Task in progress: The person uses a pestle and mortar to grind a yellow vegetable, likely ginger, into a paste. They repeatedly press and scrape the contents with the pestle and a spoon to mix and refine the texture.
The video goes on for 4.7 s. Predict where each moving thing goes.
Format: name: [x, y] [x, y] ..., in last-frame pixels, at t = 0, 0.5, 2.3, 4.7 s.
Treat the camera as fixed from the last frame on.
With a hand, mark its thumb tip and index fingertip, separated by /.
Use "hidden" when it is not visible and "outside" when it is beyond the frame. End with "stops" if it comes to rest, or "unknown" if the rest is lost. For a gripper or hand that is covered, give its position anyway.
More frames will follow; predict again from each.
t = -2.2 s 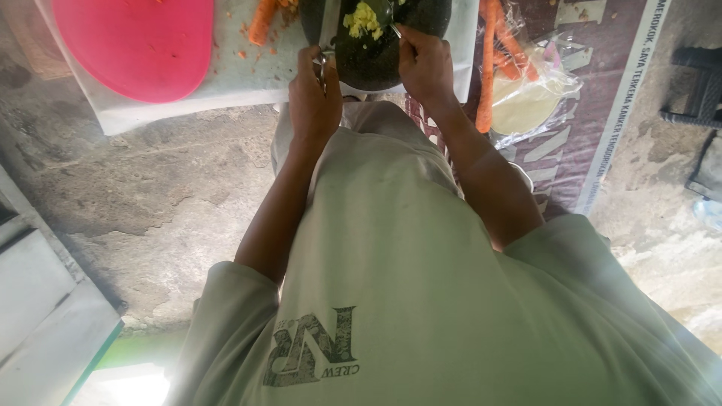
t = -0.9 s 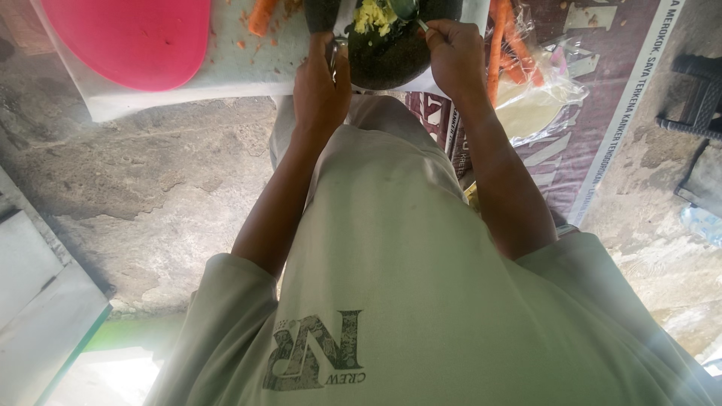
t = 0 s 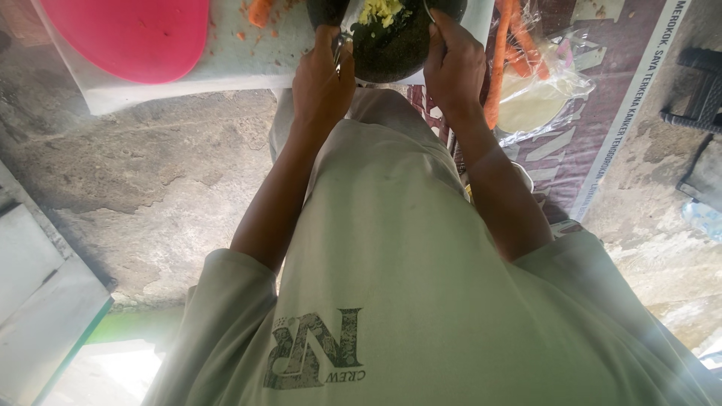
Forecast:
metal spoon: [429, 12] [414, 13] hidden hidden
right hand: [435, 26]/[434, 9] [427, 21]/[419, 15] [436, 26]/[432, 26] [446, 14]/[441, 18]

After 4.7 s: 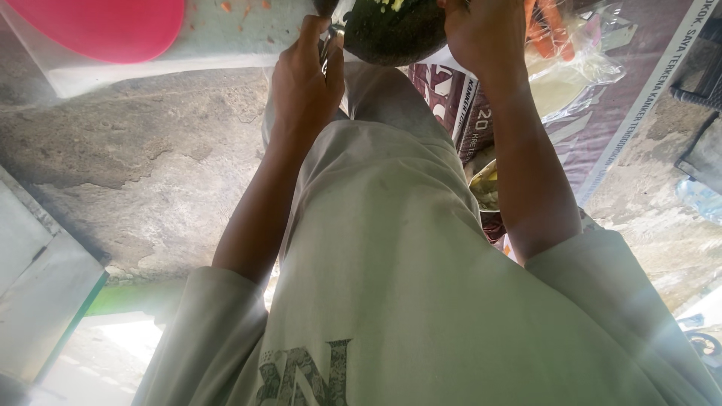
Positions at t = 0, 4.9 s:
left hand: [336, 41]/[326, 26] [332, 38]/[326, 9]

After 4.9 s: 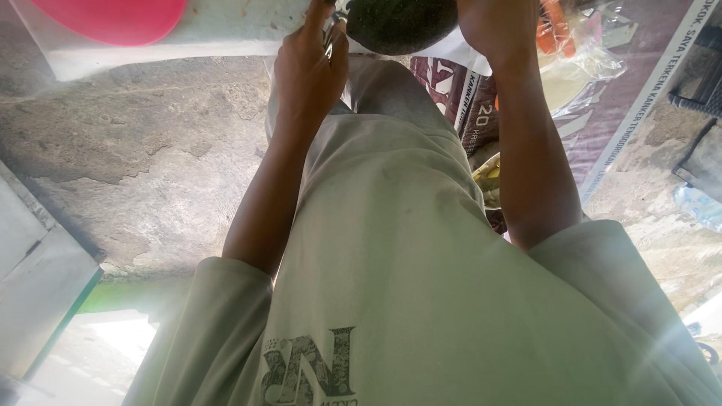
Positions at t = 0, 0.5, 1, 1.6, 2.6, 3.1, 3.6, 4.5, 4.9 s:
metal knife: [336, 18] [341, 19] [342, 21] [341, 23] [340, 16] [341, 17] [347, 18] [354, 10] [358, 7]
left hand: [340, 31]/[335, 1] [344, 33]/[338, 11] [346, 30]/[343, 7] [343, 35]/[338, 18] [345, 25]/[339, 8] [345, 26]/[339, 12] [348, 28]/[341, 16] [344, 29]/[340, 17] [351, 24]/outside

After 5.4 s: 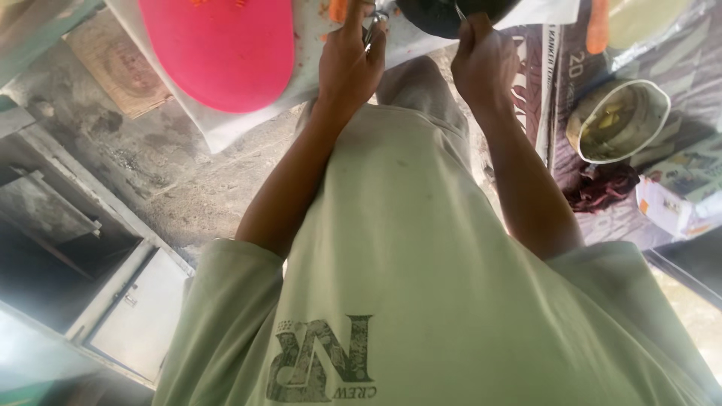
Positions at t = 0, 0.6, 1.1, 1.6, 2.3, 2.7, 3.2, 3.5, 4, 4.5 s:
metal knife: [373, 19] [382, 7] [370, 9] [378, 25] [372, 24] [368, 25] [375, 23] [390, 16] [376, 21] [371, 27]
metal spoon: [460, 12] outside outside outside hidden hidden hidden hidden hidden outside
left hand: [379, 27]/[369, 10] [380, 29]/[371, 13] [373, 30]/[363, 19] [380, 38]/[372, 33] [374, 37]/[363, 27] [375, 32]/[362, 23] [381, 35]/[371, 30] [392, 33]/[381, 27] [384, 40]/[371, 32] [380, 45]/[368, 37]
right hand: [466, 19]/[467, 26] outside outside outside outside unknown

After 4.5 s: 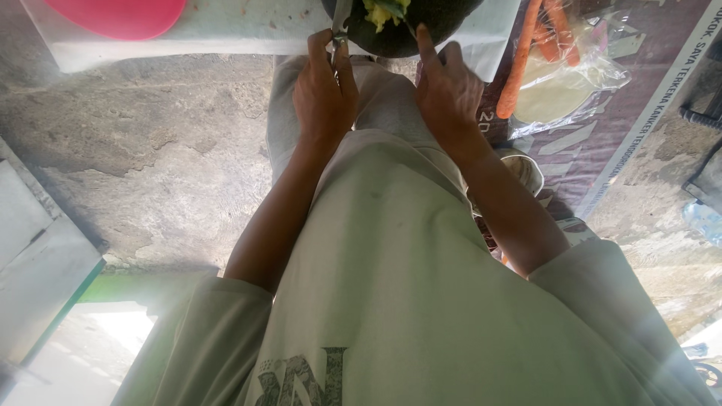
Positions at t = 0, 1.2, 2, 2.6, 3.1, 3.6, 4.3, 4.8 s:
metal knife: [338, 28] [351, 16] [350, 11] [342, 23] [341, 16] [343, 25] [347, 21] [350, 24]
metal spoon: [408, 25] outside outside hidden hidden hidden hidden hidden
left hand: [343, 50]/[333, 36] [351, 36]/[342, 19] [350, 36]/[340, 24] [348, 40]/[338, 27] [344, 37]/[335, 29] [345, 46]/[336, 37] stops
right hand: [427, 54]/[424, 20] [461, 0]/[453, 8] outside/[451, 6] outside [438, 1]/outside [471, 4]/outside outside outside

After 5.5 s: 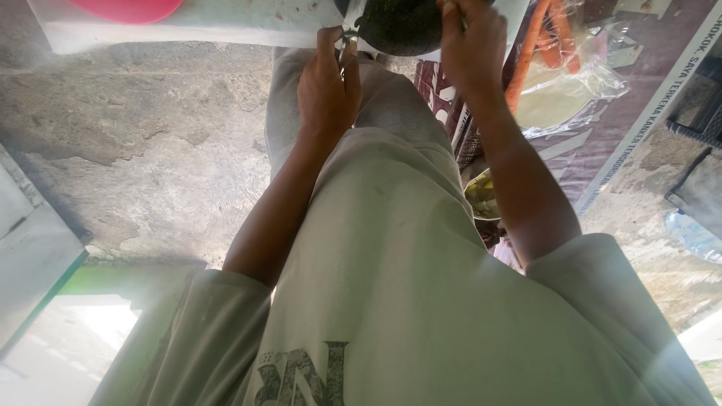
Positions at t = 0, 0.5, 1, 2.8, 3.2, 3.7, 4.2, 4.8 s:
metal knife: [349, 27] [350, 24] [350, 25] [358, 32] [363, 35] [352, 33] [365, 40] [360, 35]
metal spoon: hidden [426, 2] [450, 6] hidden hidden hidden outside [451, 10]
left hand: [352, 46]/[345, 35] [352, 46]/[343, 35] [353, 47]/[345, 37] [358, 49]/[350, 35] [359, 58]/[350, 43] [353, 54]/[344, 45] [363, 63]/[354, 47] [360, 55]/[350, 41]
right hand: [453, 7]/[445, 7] [440, 12]/[430, 16] [462, 16]/[453, 18] [475, 14]/outside [494, 17]/outside [457, 6]/outside [488, 30]/outside [457, 48]/[462, 8]

